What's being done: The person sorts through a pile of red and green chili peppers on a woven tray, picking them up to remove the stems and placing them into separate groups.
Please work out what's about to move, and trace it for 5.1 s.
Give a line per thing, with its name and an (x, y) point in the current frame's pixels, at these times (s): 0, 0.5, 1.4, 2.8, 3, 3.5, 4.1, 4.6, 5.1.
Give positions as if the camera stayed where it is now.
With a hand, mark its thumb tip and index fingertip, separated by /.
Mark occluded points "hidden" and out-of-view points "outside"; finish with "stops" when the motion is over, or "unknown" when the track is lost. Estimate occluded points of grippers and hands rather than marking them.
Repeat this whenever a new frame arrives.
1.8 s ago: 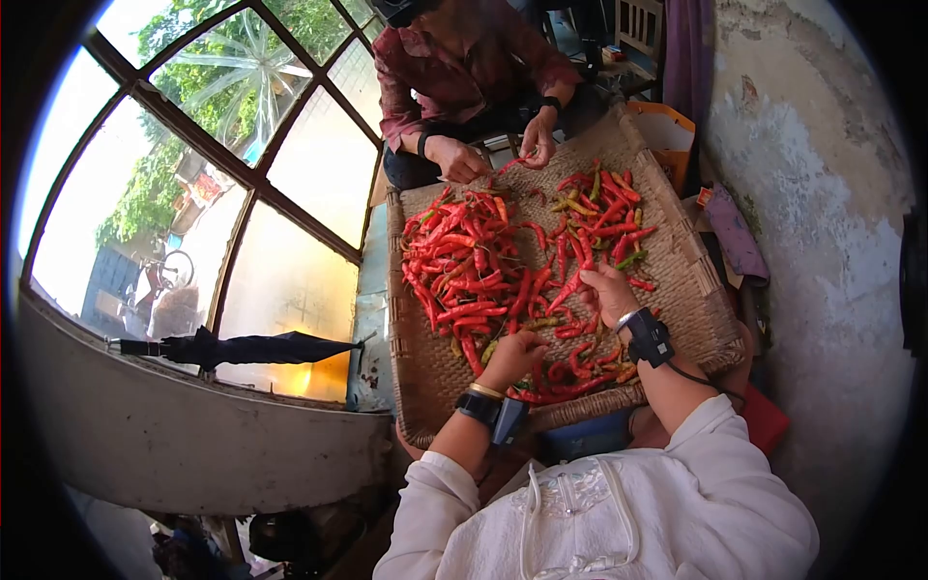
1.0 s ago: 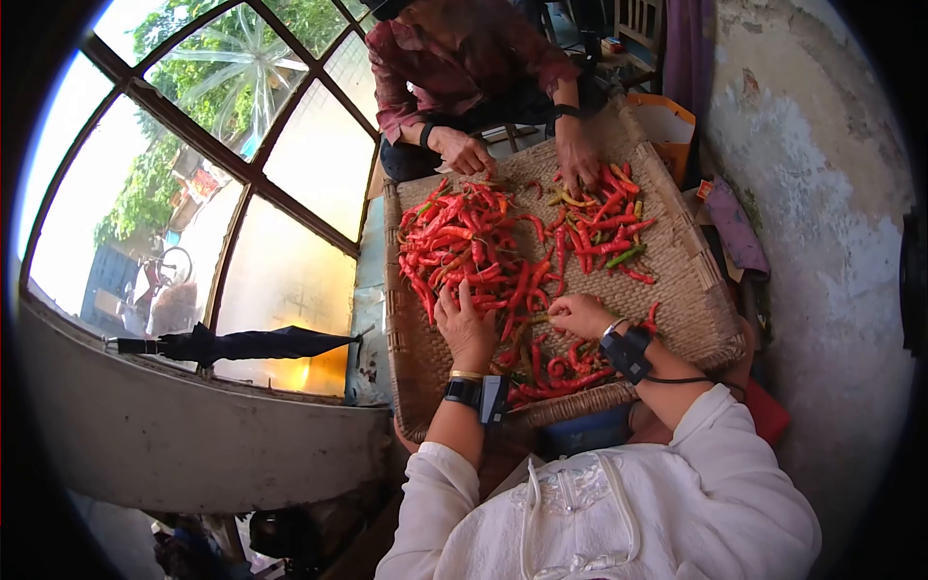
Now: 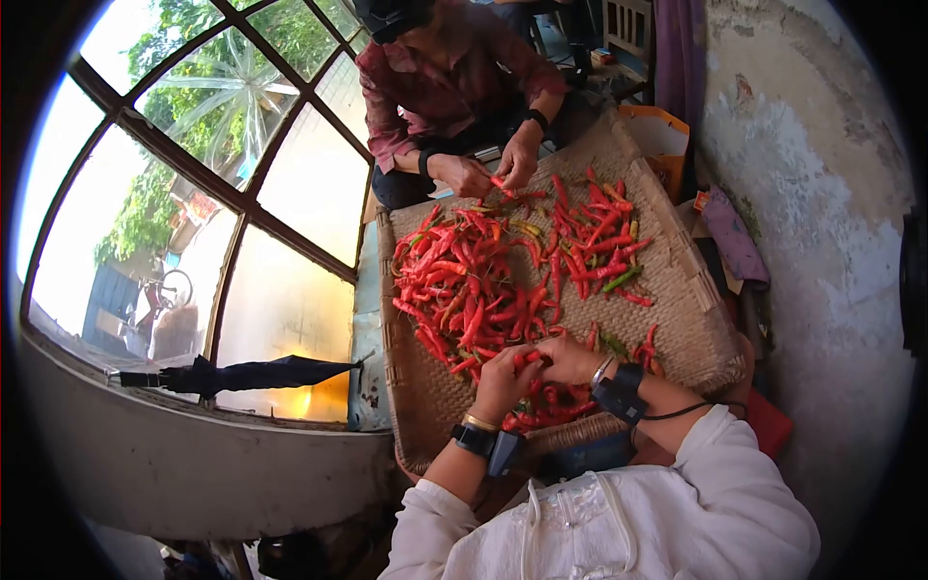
left hand: (535, 359)/(529, 345) (536, 355)/(529, 335) (508, 339)/(516, 341) (538, 370)/(534, 363) (542, 373)/(538, 367) (521, 375)/(514, 368) (534, 379)/(510, 372) (528, 384)/(510, 384) (536, 389)/(525, 396)
right hand: (534, 373)/(530, 360) (530, 361)/(534, 352) (527, 368)/(527, 350) (532, 351)/(531, 349) (535, 360)/(540, 359) (579, 289)/(574, 288) (546, 369)/(546, 361) (546, 374)/(545, 369) (548, 391)/(544, 384)

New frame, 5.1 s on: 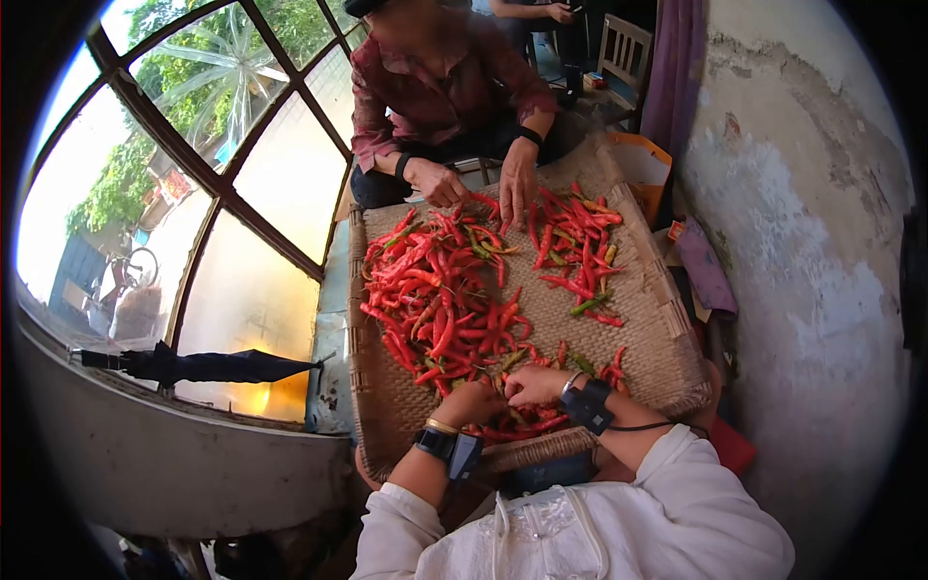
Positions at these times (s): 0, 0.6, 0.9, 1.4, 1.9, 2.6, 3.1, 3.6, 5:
small yellow-green chili pepper: hidden (505, 372) (517, 350) hidden hidden hidden hidden hidden hidden
left hand: (503, 404)/(491, 410) (501, 378)/(495, 358) (497, 377)/(492, 370) (500, 393)/(487, 384) (500, 381)/(500, 377) (478, 361)/(472, 353) (491, 371)/(489, 355) (503, 383)/(503, 370) (423, 496)/(438, 486)
right hand: (515, 406)/(510, 399) (505, 373)/(500, 365) (526, 353)/(520, 352) (521, 339)/(515, 329) (505, 364)/(505, 359) (587, 277)/(581, 273) (516, 357)/(500, 338) (517, 346)/(517, 340) (504, 391)/(494, 385)

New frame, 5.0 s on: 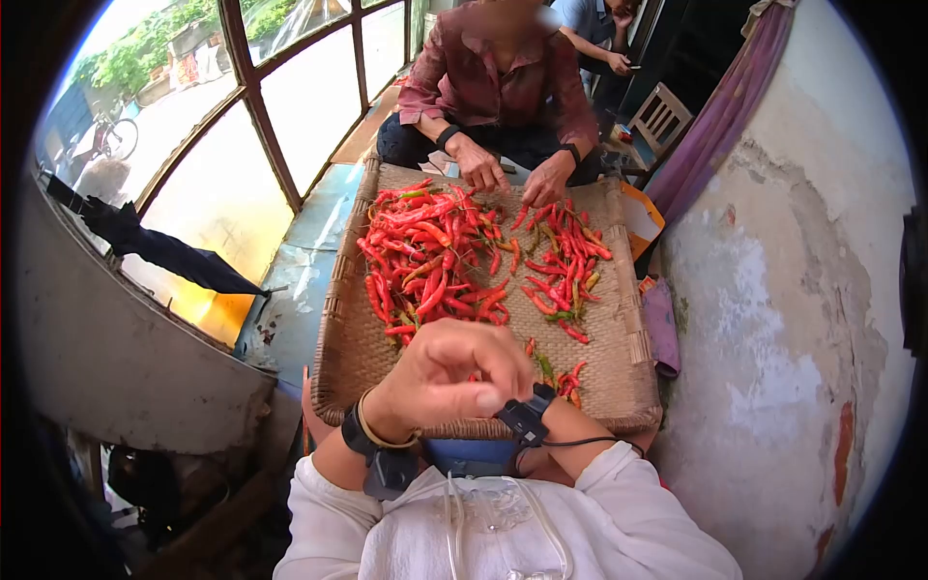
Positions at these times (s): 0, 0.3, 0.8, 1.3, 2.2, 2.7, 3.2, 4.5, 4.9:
red chili pepper: hidden (470, 333) (484, 341) (508, 302) hidden hidden hidden hidden hidden
left hand: (506, 400)/(507, 398) (466, 325)/(461, 322) (484, 347)/(478, 339) (470, 327)/(463, 324) (456, 312)/(451, 317) (463, 366)/(451, 360) (471, 326)/(468, 319) (470, 314)/(474, 313) (475, 378)/(464, 367)
right hand: (471, 367)/(462, 359) (473, 361)/(469, 355) (492, 342)/(498, 339) (522, 312)/(516, 320) (517, 308)/(512, 309) (488, 342)/(488, 343) (502, 328)/(500, 332) (494, 334)/(494, 344) (522, 328)/(519, 329)

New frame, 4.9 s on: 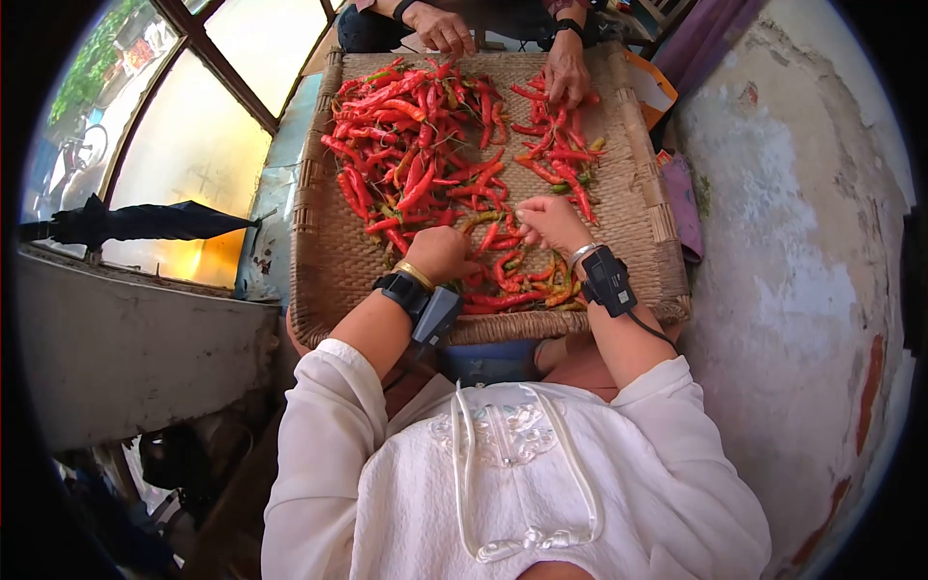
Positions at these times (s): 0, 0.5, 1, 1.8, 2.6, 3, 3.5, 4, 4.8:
red chili pepper: hidden (482, 248) (531, 184) hidden hidden hidden hidden hidden hidden
orange chili pepper: hidden hidden hidden hidden (403, 169) (403, 169) (405, 166) (473, 195) hidden
left hand: (474, 268)/(460, 257) (473, 247)/(471, 245) (439, 209)/(437, 202) (437, 239)/(436, 227) (436, 255)/(432, 245) (437, 228)/(432, 217) (416, 215)/(416, 163) (458, 250)/(482, 233) (476, 267)/(481, 258)
right hand: (522, 204)/(520, 206) (497, 248)/(494, 238) (520, 196)/(519, 203) (461, 246)/(461, 233) (484, 224)/(479, 207) (500, 215)/(498, 205) (536, 165)/(527, 165) (495, 210)/(497, 202) (509, 177)/(504, 185)

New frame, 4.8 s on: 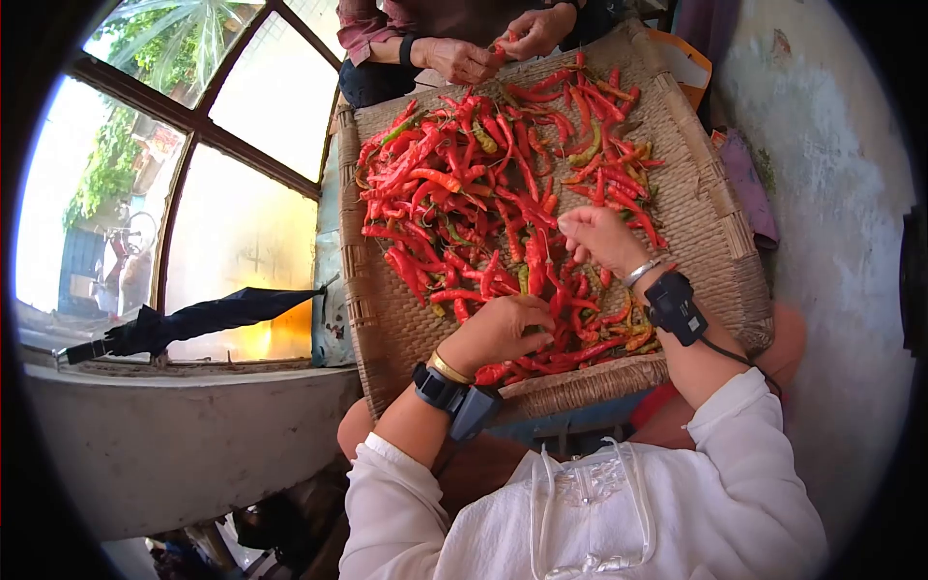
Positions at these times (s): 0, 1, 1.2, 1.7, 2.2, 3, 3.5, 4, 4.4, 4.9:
red chili pepper: hidden hidden hidden hidden hidden hidden hidden (527, 267) (538, 231) hidden
left hand: (545, 335)/(549, 323) (475, 280)/(467, 260) (443, 292)/(429, 275) (460, 299)/(457, 281) (472, 306)/(469, 298) (508, 306)/(511, 277) (510, 321)/(512, 310) (512, 284)/(507, 272) (503, 276)/(497, 260) (496, 264)/(497, 258)
right hand: (563, 223)/(560, 229) (578, 245)/(601, 247) (573, 223)/(595, 248) (668, 153)/(635, 159) (561, 277)/(560, 258) (634, 162)/(630, 151) (548, 299)/(535, 277) (544, 294)/(549, 281) (544, 252)/(548, 256) (565, 211)/(559, 205)

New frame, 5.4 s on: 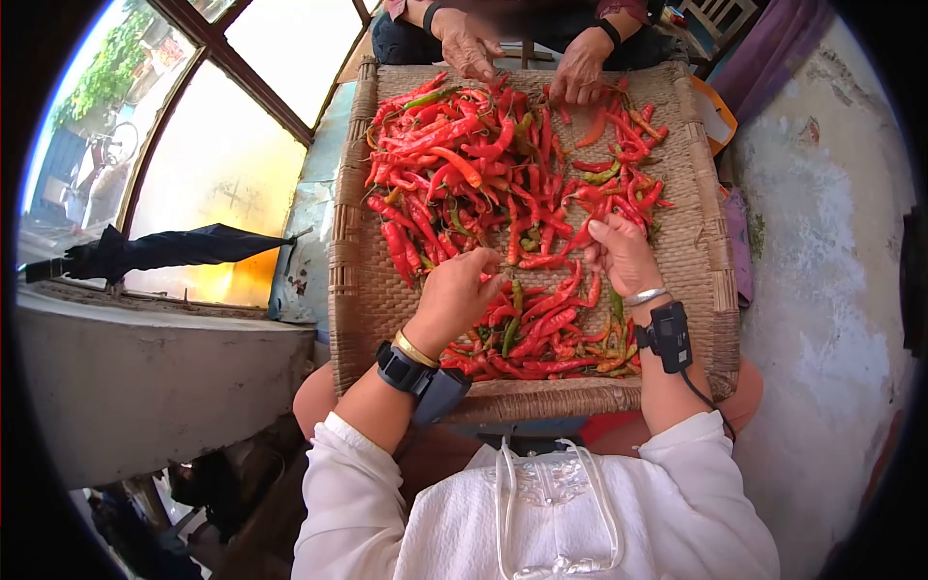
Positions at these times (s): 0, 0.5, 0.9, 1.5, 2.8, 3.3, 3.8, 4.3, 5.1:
slender red chili pepper: (542, 261) (542, 267) (574, 223) hidden hidden hidden hidden hidden hidden
left hand: (497, 278)/(490, 257) (501, 303)/(510, 275) (457, 260)/(447, 243) (465, 289)/(463, 266) (512, 287)/(526, 257) (513, 278)/(513, 259) (496, 272)/(493, 236) (488, 222)/(476, 160) (528, 296)/(534, 271)
right hand: (590, 223)/(583, 225) (559, 270)/(562, 263) (595, 230)/(590, 227) (539, 339)/(527, 319) (639, 207)/(623, 205) (549, 287)/(544, 287) (542, 278)/(532, 266) (532, 305)/(527, 288) (543, 279)/(539, 256)

